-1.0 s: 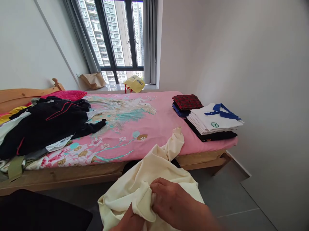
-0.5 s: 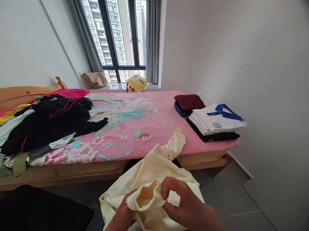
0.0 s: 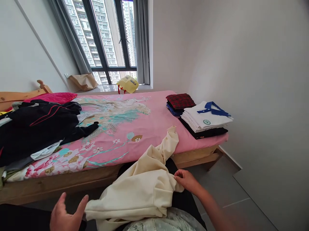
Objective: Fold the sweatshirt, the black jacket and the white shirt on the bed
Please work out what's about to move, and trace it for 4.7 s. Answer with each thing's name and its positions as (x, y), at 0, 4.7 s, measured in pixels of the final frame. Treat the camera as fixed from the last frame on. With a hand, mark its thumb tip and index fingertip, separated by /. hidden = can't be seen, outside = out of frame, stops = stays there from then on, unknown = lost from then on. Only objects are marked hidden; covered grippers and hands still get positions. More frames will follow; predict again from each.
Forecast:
cream sweatshirt: (142, 186) (115, 106)
left hand: (89, 194)/(79, 187) (169, 95)/(167, 91)
right hand: (174, 176)/(175, 176) (152, 62)/(152, 66)

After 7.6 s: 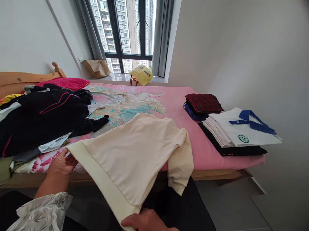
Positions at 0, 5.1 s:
cream sweatshirt: (133, 157) (183, 67)
left hand: (70, 149)/(75, 150) (116, 80)/(117, 81)

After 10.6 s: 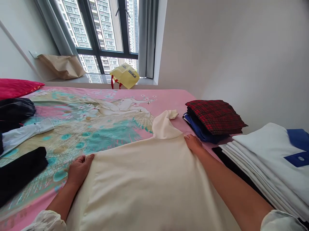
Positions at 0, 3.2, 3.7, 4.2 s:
cream sweatshirt: (147, 186) (153, 213) (153, 207) (154, 216)
left hand: (94, 155)/(93, 160) outside outside outside
right hand: (185, 137)/(187, 139) (269, 210)/(259, 201) (244, 208)/(245, 207) (251, 218)/(246, 209)

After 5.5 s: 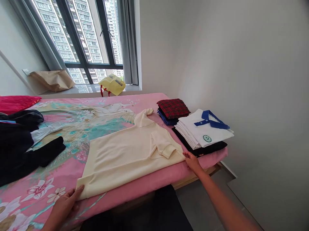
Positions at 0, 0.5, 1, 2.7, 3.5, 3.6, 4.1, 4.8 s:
cream sweatshirt: (129, 156) (130, 157) (129, 154) (127, 164) (129, 164) (128, 162) (131, 160) (123, 154)
left hand: (82, 186)/(82, 191) (81, 188)/(80, 195) (76, 187)/(77, 190) (169, 173)/(169, 165) (88, 175)/(88, 171) (89, 168)/(83, 164) (105, 163)/(107, 155) (131, 158)/(132, 156)
right hand: (184, 158)/(181, 153) (179, 158)/(180, 158) (177, 157)/(180, 161) (138, 185)/(134, 172) (165, 163)/(167, 156) (168, 159)/(168, 154) (182, 146)/(183, 144) (138, 174)/(137, 174)

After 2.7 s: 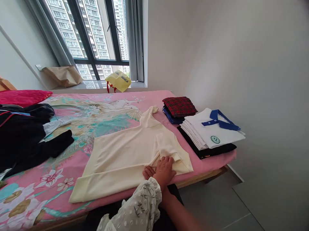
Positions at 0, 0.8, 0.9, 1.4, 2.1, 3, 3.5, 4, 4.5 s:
cream sweatshirt: (133, 159) (134, 160) (134, 157) (136, 156) (129, 150) (141, 155) (140, 158) (143, 156) (137, 156)
left hand: (175, 171)/(175, 163) (95, 167)/(96, 163) (96, 161)/(91, 156) (111, 157)/(113, 150) (137, 155)/(138, 152) (122, 151)/(125, 146) (146, 124)/(149, 120) (152, 116)/(153, 113) (104, 162)/(108, 156)
right hand: (143, 181)/(140, 168) (170, 162)/(173, 154) (173, 157)/(174, 152) (190, 145)/(191, 143) (144, 170)/(143, 171) (152, 169)/(149, 163) (153, 168)/(149, 159) (153, 165)/(148, 157) (155, 166)/(154, 155)

